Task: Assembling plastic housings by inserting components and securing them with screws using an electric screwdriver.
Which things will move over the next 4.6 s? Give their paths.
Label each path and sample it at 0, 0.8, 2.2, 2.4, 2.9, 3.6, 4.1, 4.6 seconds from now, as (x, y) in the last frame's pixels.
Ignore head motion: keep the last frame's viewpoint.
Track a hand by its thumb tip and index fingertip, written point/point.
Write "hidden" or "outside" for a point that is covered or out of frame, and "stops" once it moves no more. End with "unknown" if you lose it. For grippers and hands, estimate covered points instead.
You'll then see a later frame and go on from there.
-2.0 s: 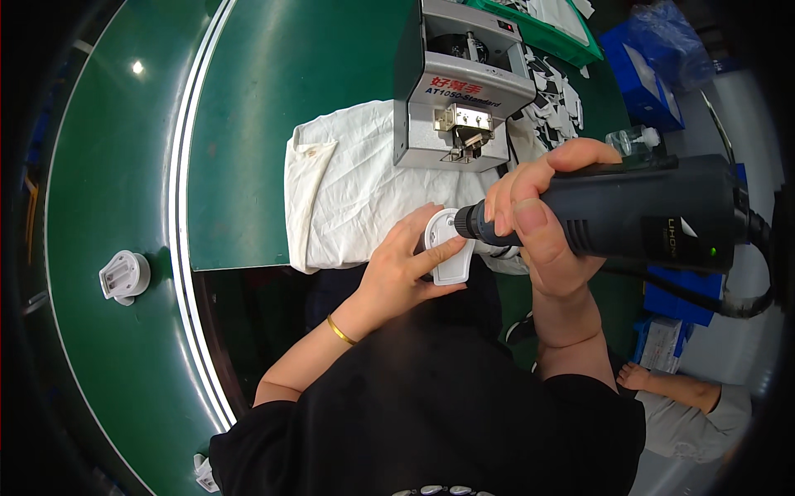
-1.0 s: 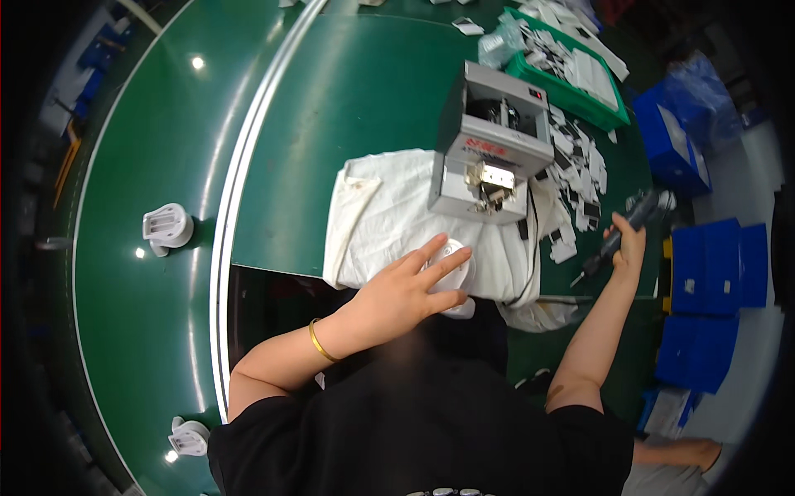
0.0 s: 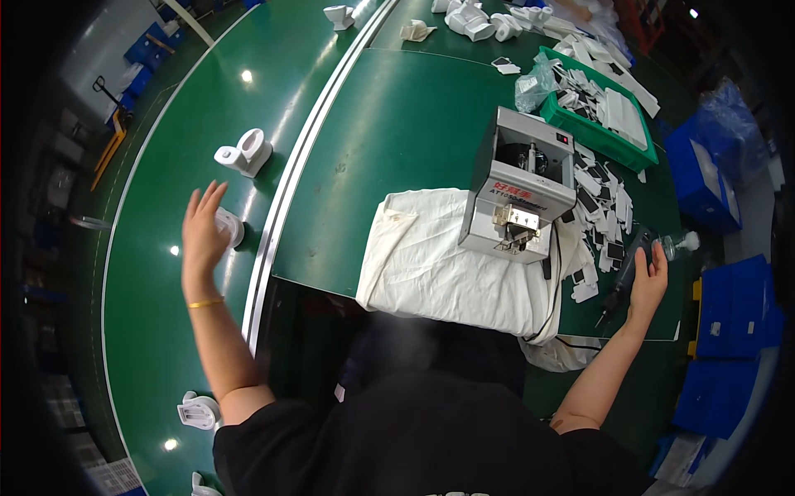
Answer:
white plastic housing: (229, 228) (359, 228) (563, 222) (520, 288) (504, 294) (495, 287) (498, 288) (509, 292)
white battery cover: hidden hidden hidden hidden (594, 263) (514, 299) (489, 304) (498, 314)
left hand: (215, 227)/(219, 188) (377, 272)/(340, 205) (481, 147)/(463, 65) (474, 341)/(513, 245) (488, 344)/(479, 240) (489, 338)/(477, 239) (493, 337)/(485, 243) (495, 314)/(482, 234)
right hand: (641, 251)/(655, 243) (490, 283)/(513, 229) (549, 244)/(551, 204) (501, 282)/(515, 245) (588, 270)/(599, 272) (529, 286)/(531, 264) (503, 293)/(516, 248) (506, 304)/(529, 248)

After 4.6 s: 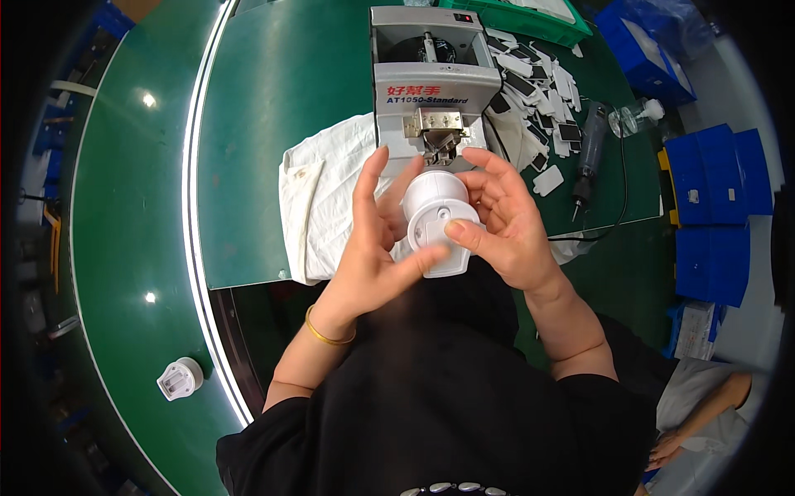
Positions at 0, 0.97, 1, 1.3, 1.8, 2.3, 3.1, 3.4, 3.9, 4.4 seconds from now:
dark electric screwdriver: (590, 153) (597, 116) (596, 107) (533, 39) (551, 58) (582, 178) (565, 205) (574, 224) (623, 139) (585, 140)
white plastic housing: (439, 223) (441, 249) (441, 249) (439, 247) (441, 248) (440, 242) (436, 250) (438, 253) (423, 265) (209, 75)
white battery cover: (447, 243) (448, 257) (448, 257) (447, 260) (451, 259) (450, 256) (446, 257) (447, 259) hidden hidden
left hand: (443, 246)/(396, 155) (452, 290)/(437, 215) (452, 290)/(442, 220) (451, 288)/(462, 239) (450, 285)/(465, 241) (447, 279)/(462, 234) (445, 276)/(458, 236) (445, 276)/(460, 238) (422, 276)/(445, 263) (238, 89)/(214, 94)
right hand: (453, 229)/(463, 153) (609, 99)/(606, 59) (602, 91)/(607, 45) (491, 68)/outside (477, 58)/(494, 14) (498, 173)/(525, 102) (472, 206)/(500, 149) (471, 222)/(496, 173) (602, 121)/(615, 117) (578, 124)/(583, 117)

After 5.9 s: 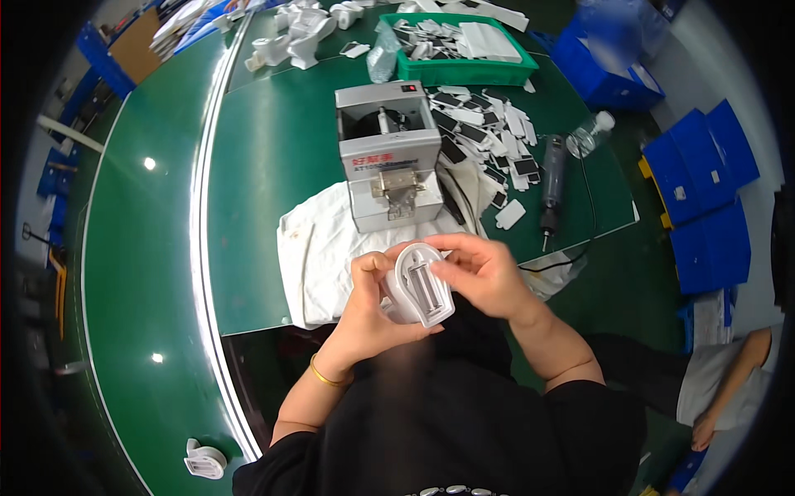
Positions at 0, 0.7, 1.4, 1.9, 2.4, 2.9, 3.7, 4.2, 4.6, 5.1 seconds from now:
dark electric screwdriver: (553, 184) (553, 184) (553, 184) (553, 184) (553, 184) (561, 179) (463, 100) (422, 105) (481, 195) (478, 201)
white plastic housing: (419, 285) (406, 274) (402, 270) (400, 272) (337, 315) (404, 284) (428, 294) (425, 288) stops
white battery cover: (509, 215) (515, 216) (421, 272) (410, 280) (439, 250) (420, 288) (437, 304) stops
left hand: (435, 326)/(396, 261) (430, 318)/(391, 231) (426, 312)/(387, 228) (424, 317)/(389, 229) (423, 281)/(384, 221) (441, 326)/(388, 237) (438, 332)/(442, 287) (441, 320)/(441, 280) unknown
right hand: (440, 260)/(433, 244) (521, 227)/(512, 206) (432, 263)/(417, 238) (415, 262)/(404, 214) (442, 259)/(438, 195) (544, 170)/(567, 158) (446, 128)/(451, 68) (391, 108)/(409, 61) (432, 195)/(441, 127) (422, 221)/(425, 163)

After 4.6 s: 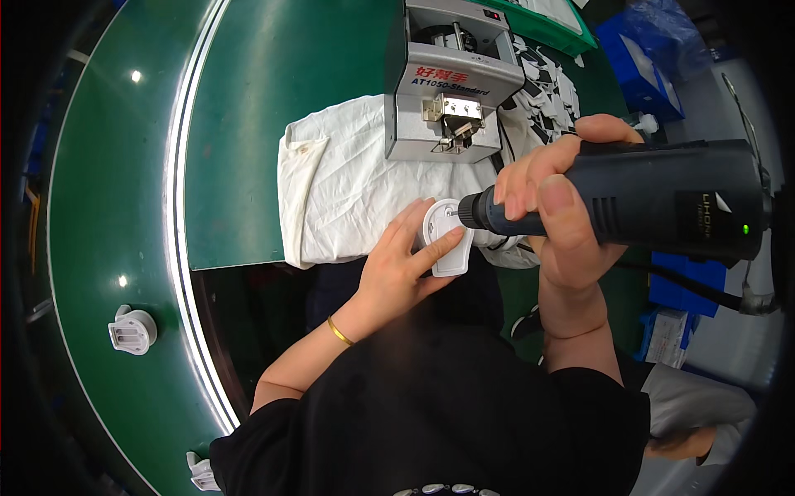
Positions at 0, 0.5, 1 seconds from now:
dark electric screwdriver: (621, 198) (607, 198) (596, 175)
right hand: (551, 162)/(580, 92) (518, 183)/(552, 121) (498, 177)/(529, 128)

